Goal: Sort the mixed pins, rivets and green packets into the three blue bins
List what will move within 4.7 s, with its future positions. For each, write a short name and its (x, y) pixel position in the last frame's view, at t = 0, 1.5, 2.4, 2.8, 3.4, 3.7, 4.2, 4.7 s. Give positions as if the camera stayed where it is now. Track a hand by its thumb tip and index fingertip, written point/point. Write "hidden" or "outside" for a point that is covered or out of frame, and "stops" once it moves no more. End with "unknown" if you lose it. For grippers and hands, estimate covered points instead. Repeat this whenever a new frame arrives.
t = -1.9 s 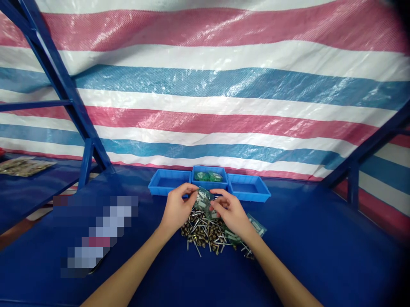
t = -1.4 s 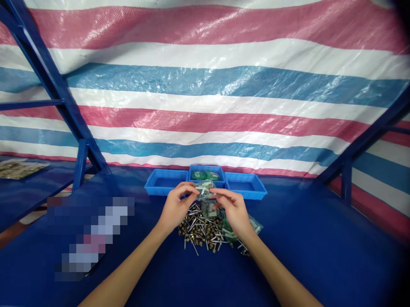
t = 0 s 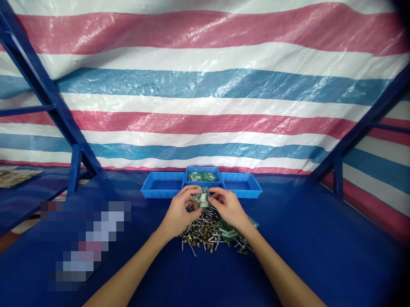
green plastic packet: hidden hidden (226, 205) (210, 203) (202, 195) (233, 161) hidden hidden
green plastic packet: (246, 223) (246, 223) (246, 223) (246, 223) (246, 223) (246, 223) (246, 223) (240, 210)
left hand: (201, 209)/(203, 195) (199, 210)/(206, 211) (200, 209)/(206, 210) (204, 200)/(205, 198) (197, 197)/(196, 193) (200, 202)/(200, 202) (198, 206)/(203, 207) (203, 210)/(207, 211)
right hand: (209, 197)/(207, 192) (214, 190)/(209, 183) (228, 207)/(237, 207) (214, 199)/(217, 200) (209, 202)/(205, 193) (235, 179)/(237, 164) (230, 200)/(228, 197) (243, 215)/(245, 216)

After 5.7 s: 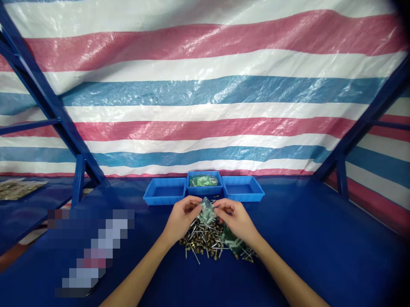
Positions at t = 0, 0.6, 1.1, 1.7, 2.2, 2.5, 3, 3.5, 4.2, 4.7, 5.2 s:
green plastic packet: (207, 212) (210, 204) (235, 181) hidden hidden hidden hidden hidden hidden hidden hidden
green plastic packet: (232, 240) (232, 240) (232, 240) (232, 240) (231, 232) (223, 218) (205, 204) (207, 204) (226, 165) hidden hidden
left hand: (203, 206)/(202, 202) (204, 204)/(204, 208) (211, 216)/(211, 216) (205, 215)/(208, 219) (206, 217)/(209, 222) (207, 213)/(209, 216) (199, 198)/(203, 202) (203, 206)/(201, 200) (199, 205)/(199, 202) (201, 208)/(203, 209) (204, 211)/(206, 213)
right hand: (214, 208)/(213, 207) (218, 204)/(214, 203) (243, 188)/(241, 184) (230, 229)/(223, 216) (230, 231)/(229, 222) (221, 208)/(221, 210) (212, 206)/(208, 204) (212, 205)/(211, 199) (233, 183)/(234, 167) (216, 195)/(211, 192) (231, 217)/(226, 210)

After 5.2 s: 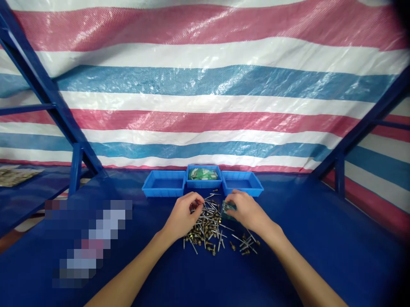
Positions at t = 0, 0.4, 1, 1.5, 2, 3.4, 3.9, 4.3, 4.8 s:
green plastic packet: (229, 211) (207, 195) (248, 150) hidden hidden hidden hidden hidden hidden
silver metal pin: hidden hidden hidden hidden (246, 227) (218, 189) (246, 185) hidden hidden
left hand: (203, 204)/(205, 205) (201, 194)/(202, 197) (198, 201)/(200, 201) (194, 204)/(200, 204) (191, 205)/(197, 206) (199, 201)/(200, 198) (189, 206)/(193, 206) (189, 207)/(193, 204) (205, 204)/(204, 201)
right hand: (230, 210)/(224, 204) (216, 196)/(212, 196) (246, 174)/(250, 159) (222, 193)/(217, 191) (255, 234)/(255, 238) (225, 191)/(226, 191) (220, 197)/(220, 198) (215, 209)/(211, 211) (215, 208)/(211, 206)

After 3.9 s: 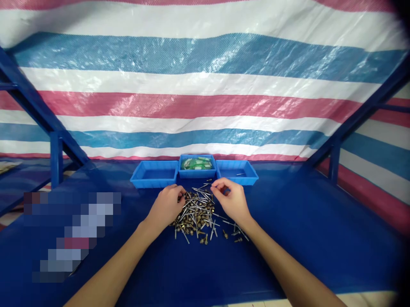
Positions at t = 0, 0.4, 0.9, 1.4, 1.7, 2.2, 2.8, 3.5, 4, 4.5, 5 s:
brass-headed rivet: hidden hidden (192, 192) (162, 181) (144, 175) stops
silver metal pin: hidden hidden hidden hidden hidden hidden (206, 183) (237, 173) (237, 173) (237, 173) hidden
silver metal pin: hidden hidden hidden hidden hidden hidden hidden (200, 192) (200, 194) (222, 172) hidden
left hand: (182, 197)/(186, 196) (180, 197)/(186, 194) (196, 195)/(196, 191) (172, 177)/(174, 171) (189, 201)/(193, 202) (186, 207)/(192, 207) (189, 202)/(193, 206) (194, 194)/(193, 194) (199, 196)/(195, 195) (193, 193)/(195, 192) (192, 197)/(200, 193)
right hand: (213, 187)/(212, 188) (207, 199)/(204, 201) (207, 198)/(203, 196) (205, 202)/(203, 202) (207, 202)/(204, 205) (204, 205)/(202, 208) (209, 186)/(206, 192) (207, 192)/(204, 192) (204, 195)/(203, 200) (220, 179)/(216, 184) (207, 200)/(205, 201)

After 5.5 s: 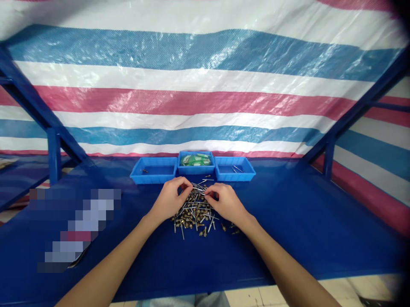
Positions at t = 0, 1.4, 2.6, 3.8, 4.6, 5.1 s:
brass-headed rivet: hidden hidden hidden hidden (188, 191) (192, 183)
left hand: (193, 187)/(193, 190) (186, 188)/(192, 185) (180, 192)/(183, 194) (196, 187)/(196, 186) (186, 192)/(192, 190) (193, 184)/(192, 182)
right hand: (208, 196)/(204, 197) (230, 167)/(227, 162) (211, 195)/(206, 192) (207, 186)/(207, 188) (218, 177)/(216, 181) (212, 189)/(210, 190)

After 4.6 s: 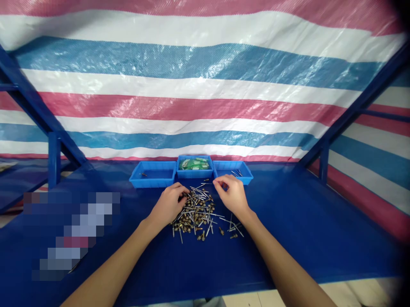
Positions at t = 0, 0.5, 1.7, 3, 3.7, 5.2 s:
brass-headed rivet: (186, 195) (191, 187) (145, 174) hidden hidden hidden
brass-headed rivet: hidden hidden hidden (178, 198) (185, 190) hidden
left hand: (185, 196)/(191, 194) (191, 188)/(191, 186) (181, 197)/(186, 197) (178, 196)/(178, 199) (186, 191)/(187, 190) (191, 187)/(192, 193)
right hand: (216, 181)/(214, 185) (211, 193)/(208, 194) (211, 192)/(212, 191) (215, 170)/(217, 172) (200, 177)/(197, 177) (202, 187)/(202, 185)

